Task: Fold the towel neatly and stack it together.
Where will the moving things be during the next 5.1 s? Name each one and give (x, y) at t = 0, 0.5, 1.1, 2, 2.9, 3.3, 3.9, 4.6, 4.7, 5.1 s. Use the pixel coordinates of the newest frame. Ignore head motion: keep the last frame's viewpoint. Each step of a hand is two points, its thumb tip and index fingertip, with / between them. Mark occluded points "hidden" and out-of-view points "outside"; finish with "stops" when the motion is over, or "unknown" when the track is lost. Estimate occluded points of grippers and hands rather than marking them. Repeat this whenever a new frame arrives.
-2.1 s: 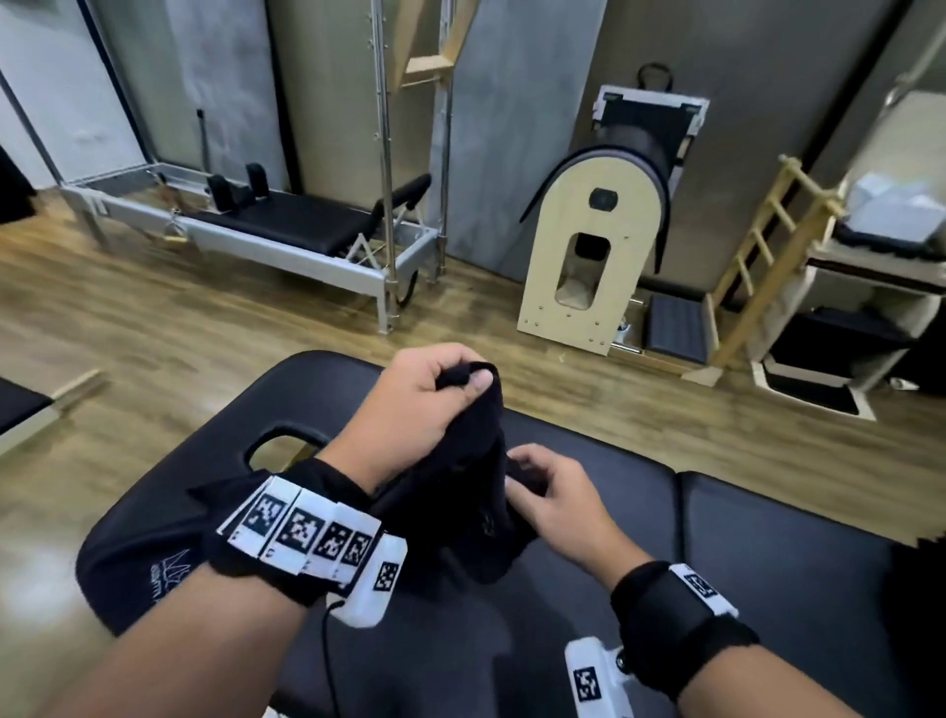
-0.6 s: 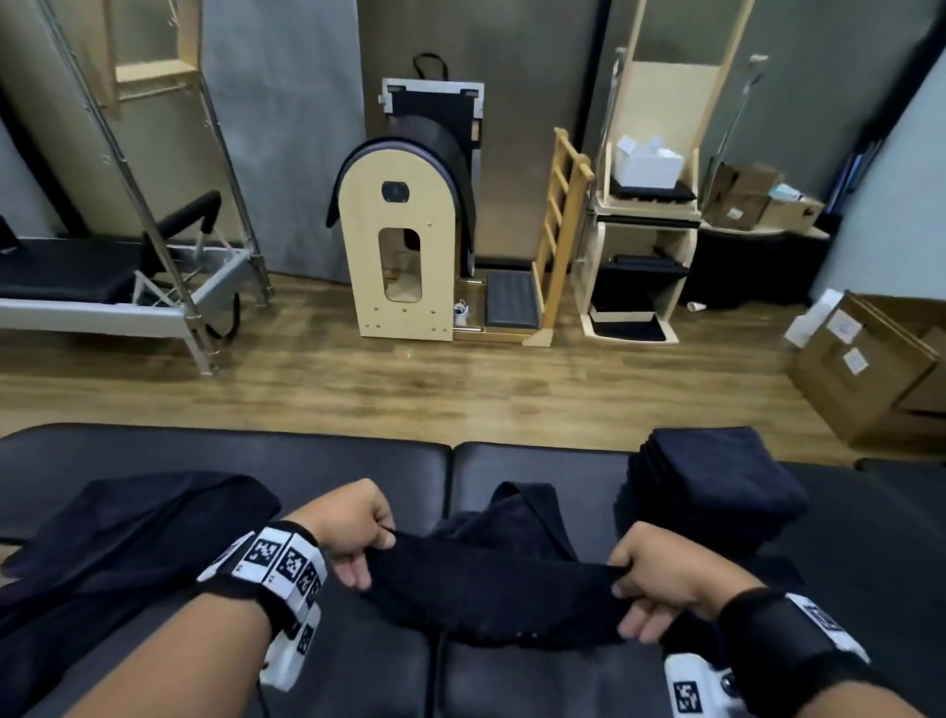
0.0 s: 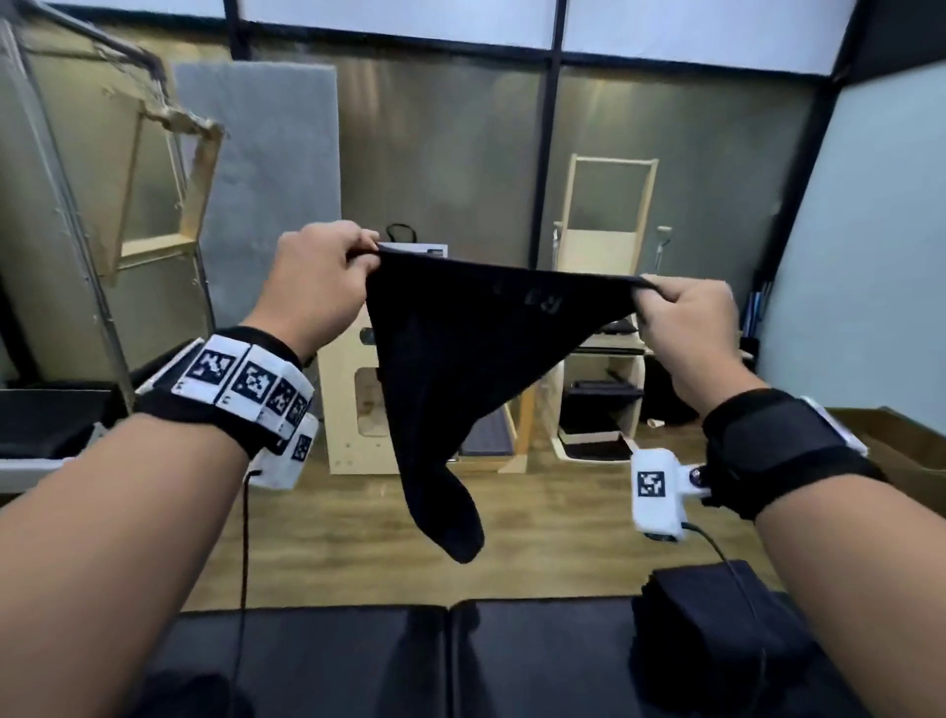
dark navy towel with logo: (458, 355) (533, 699) outside outside outside (502, 678) (470, 681) outside outside outside
left hand: (369, 259)/(377, 255) outside outside (411, 647)/(411, 663) (422, 631)/(416, 631) (412, 575)/(410, 568) outside outside outside outside
right hand: (634, 289)/(629, 299) outside outside (619, 634)/(613, 633) (577, 621)/(574, 621) (586, 565)/(581, 563) outside outside outside outside

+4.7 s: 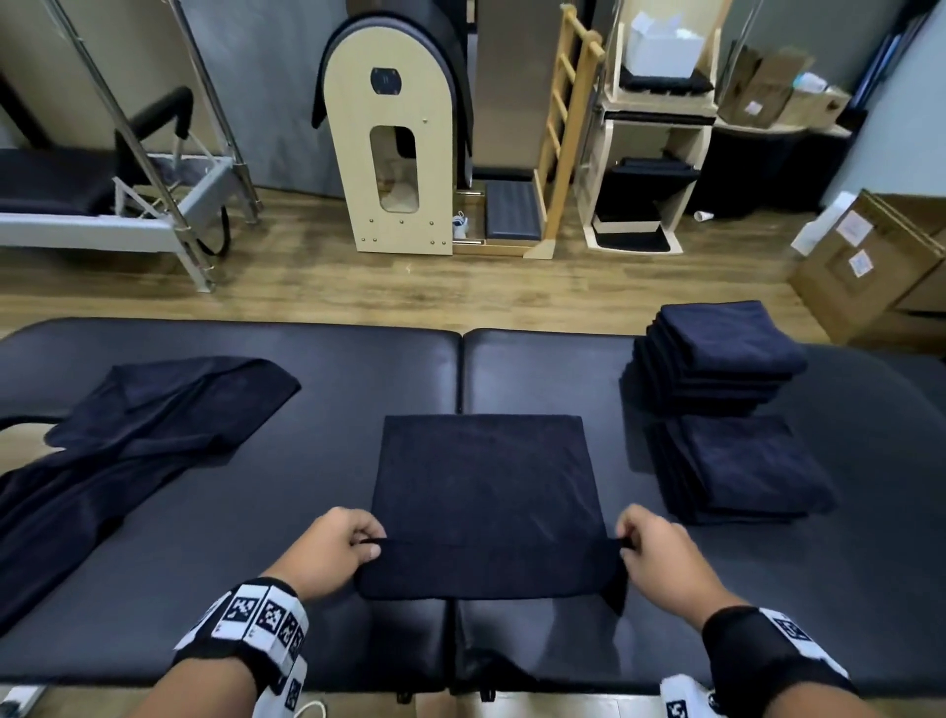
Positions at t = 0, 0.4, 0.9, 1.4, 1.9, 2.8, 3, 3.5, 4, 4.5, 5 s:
dark navy towel with logo: (488, 503) (477, 451) (473, 444) (465, 463) (510, 534) (518, 479) (517, 452) (513, 440) (509, 428) (509, 431) (550, 467)
left hand: (372, 554)/(380, 553) (370, 437)/(389, 440) (395, 432)/(413, 424) (383, 491)/(389, 486) (453, 627)/(465, 616) (462, 516)/(456, 524) (475, 445)/(456, 452) (489, 435)/(493, 422) (499, 453)/(503, 421) (494, 483)/(486, 414) (516, 484)/(519, 442)
right hand: (632, 557)/(625, 549) (601, 437)/(595, 433) (572, 453)/(567, 452) (551, 450)/(545, 425) (589, 612)/(555, 553) (585, 535)/(570, 520) (573, 462)/(567, 447) (559, 441)/(553, 426) (532, 443)/(540, 425) (535, 471)/(553, 430) (589, 509)/(594, 460)

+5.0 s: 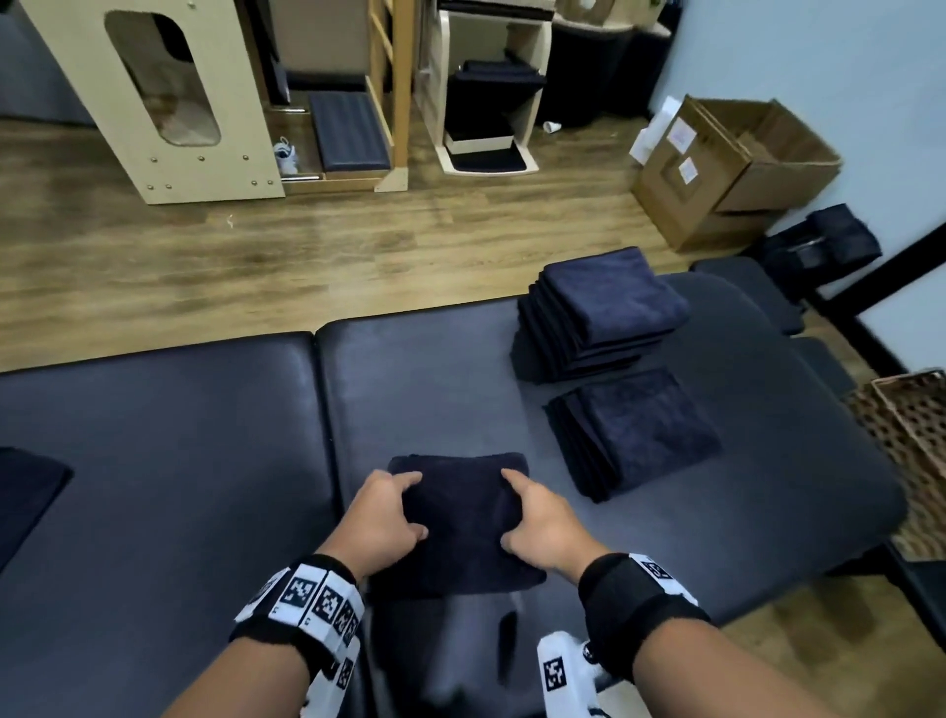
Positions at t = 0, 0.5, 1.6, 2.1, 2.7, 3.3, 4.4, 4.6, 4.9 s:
dark navy towel with logo: (461, 521) (645, 423) (652, 420) (648, 421) (658, 400) stops
dark navy towel with logo: (24, 491) (24, 491) (24, 491) (24, 491) (24, 491) outside (28, 594) (30, 574) outside
left hand: (422, 530)/(416, 471) (633, 450)/(592, 384) (641, 444)/(632, 411) (626, 447)/(615, 422) (326, 645)/(338, 653) outside outside outside (128, 621)/(109, 605)
right hand: (510, 538)/(503, 469) (707, 423)/(677, 375) (683, 410)/(679, 372) (703, 428)/(681, 401) (491, 598)/(504, 562) (24, 663)/(12, 640) (120, 583)/(132, 596) (104, 642)/(79, 589) (146, 594)/(113, 562)

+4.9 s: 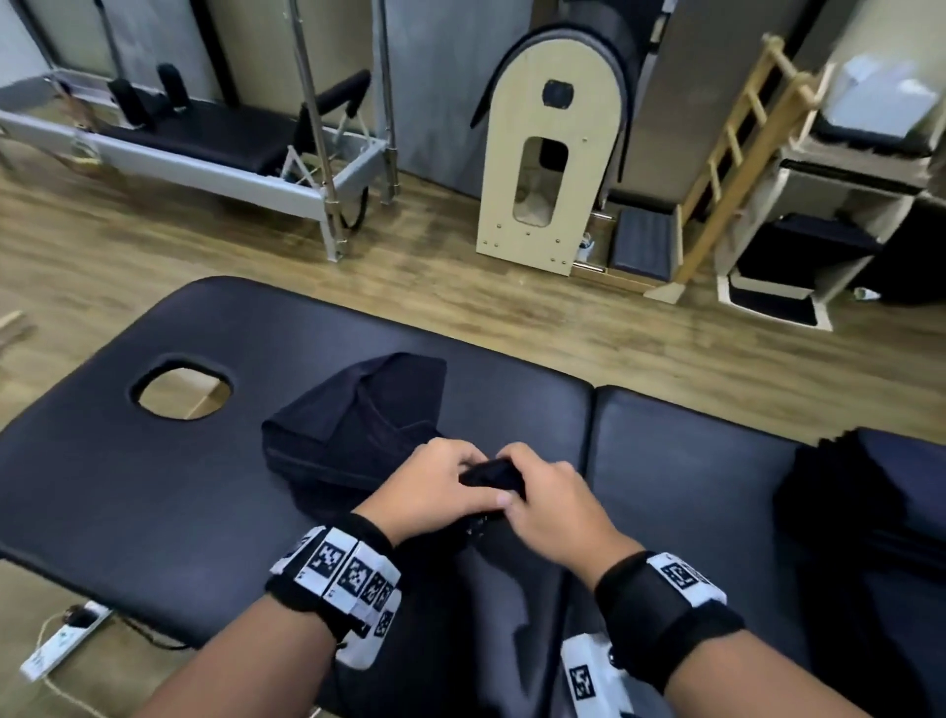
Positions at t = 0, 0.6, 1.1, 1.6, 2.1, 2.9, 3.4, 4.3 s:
dark navy towel with logo: (377, 444) (447, 481) (527, 489) (695, 613) (658, 570) (773, 165) (780, 547) outside
left hand: (503, 501)/(493, 486) (631, 524)/(621, 532) (669, 522)/(688, 529) (650, 522)/(661, 529) (582, 508)/(579, 507) outside (617, 542)/(617, 546) (587, 674)/(583, 696)
right hand: (509, 494)/(497, 464) (627, 557)/(620, 518) (717, 581)/(715, 538) (878, 636)/(921, 656) (847, 637)/(850, 645) outside outside outside

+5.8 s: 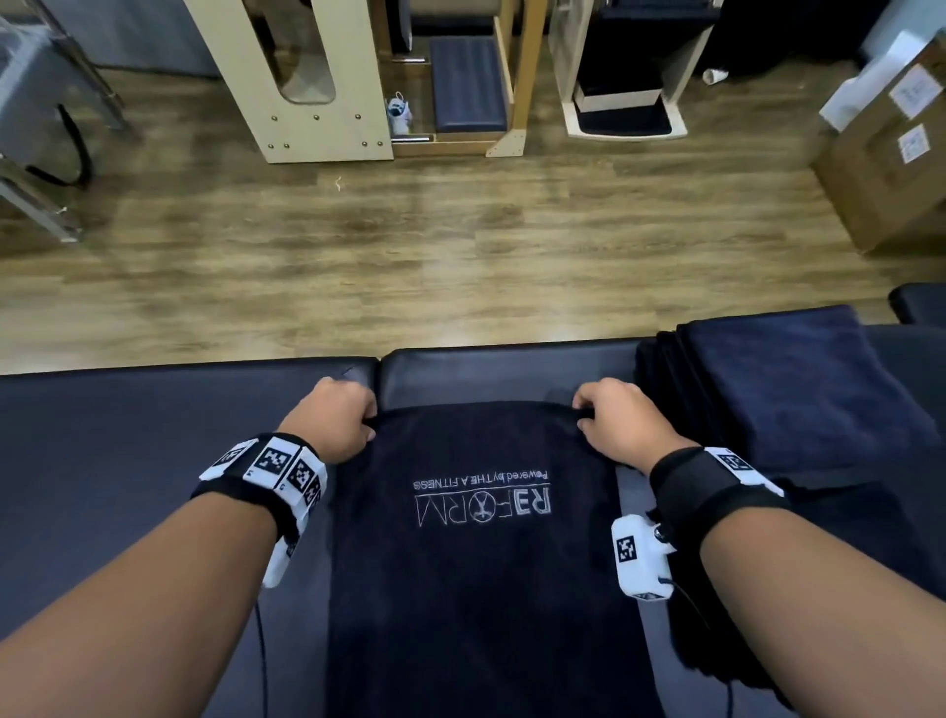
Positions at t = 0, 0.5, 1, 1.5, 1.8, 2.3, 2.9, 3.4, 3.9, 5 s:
dark navy towel with logo: (485, 555) (441, 412) (458, 541) outside outside (479, 638) (467, 648) (534, 715) outside (533, 596)
left hand: (371, 431)/(367, 422) (263, 293)/(272, 282) (297, 647)/(308, 638) outside outside (339, 575)/(348, 549) (341, 691)/(333, 649) outside outside (505, 547)/(475, 494)
right hand: (586, 424)/(576, 419) (675, 305)/(671, 307) (672, 647)/(648, 638) outside (677, 699)/(669, 701) (604, 551)/(619, 534) (561, 553)/(550, 516) outside outside (598, 549)/(608, 515)

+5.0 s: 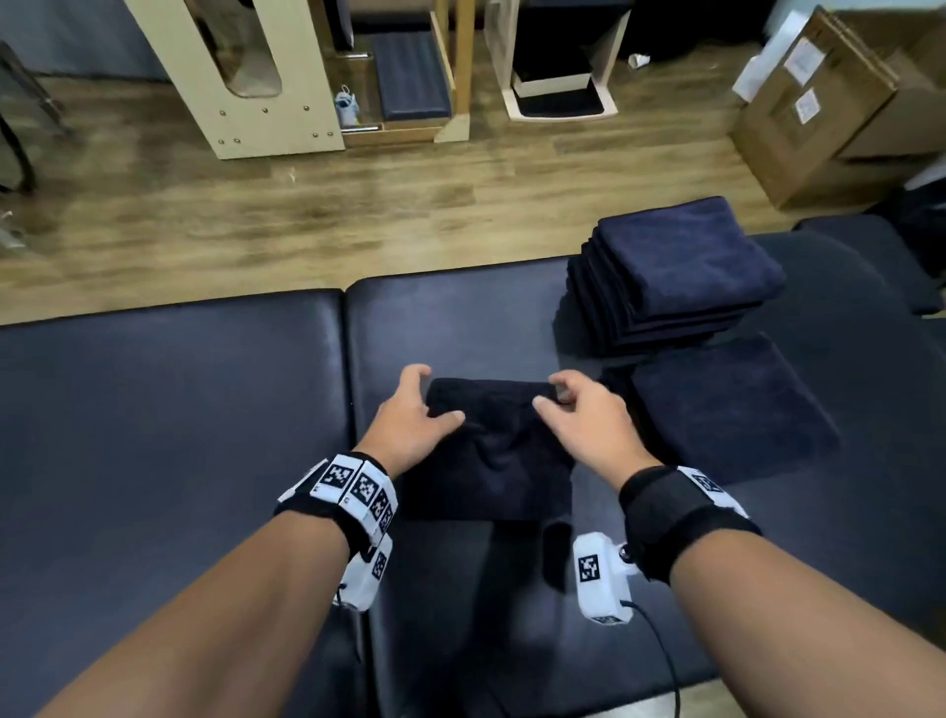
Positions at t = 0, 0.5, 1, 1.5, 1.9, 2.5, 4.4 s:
dark navy towel with logo: (491, 449) (490, 437) (486, 431) (493, 431) (511, 470) (740, 409) (885, 443)
left hand: (463, 407)/(436, 373) (447, 393)/(437, 372) (478, 440)/(486, 388) (473, 456)/(450, 385) (482, 481)/(458, 411) (731, 421)/(648, 350) unknown
right hand: (540, 403)/(549, 382) (536, 392)/(538, 372) (500, 408)/(508, 389) (522, 449)/(541, 394) (554, 482)/(549, 423) (783, 408)/(758, 346) unknown

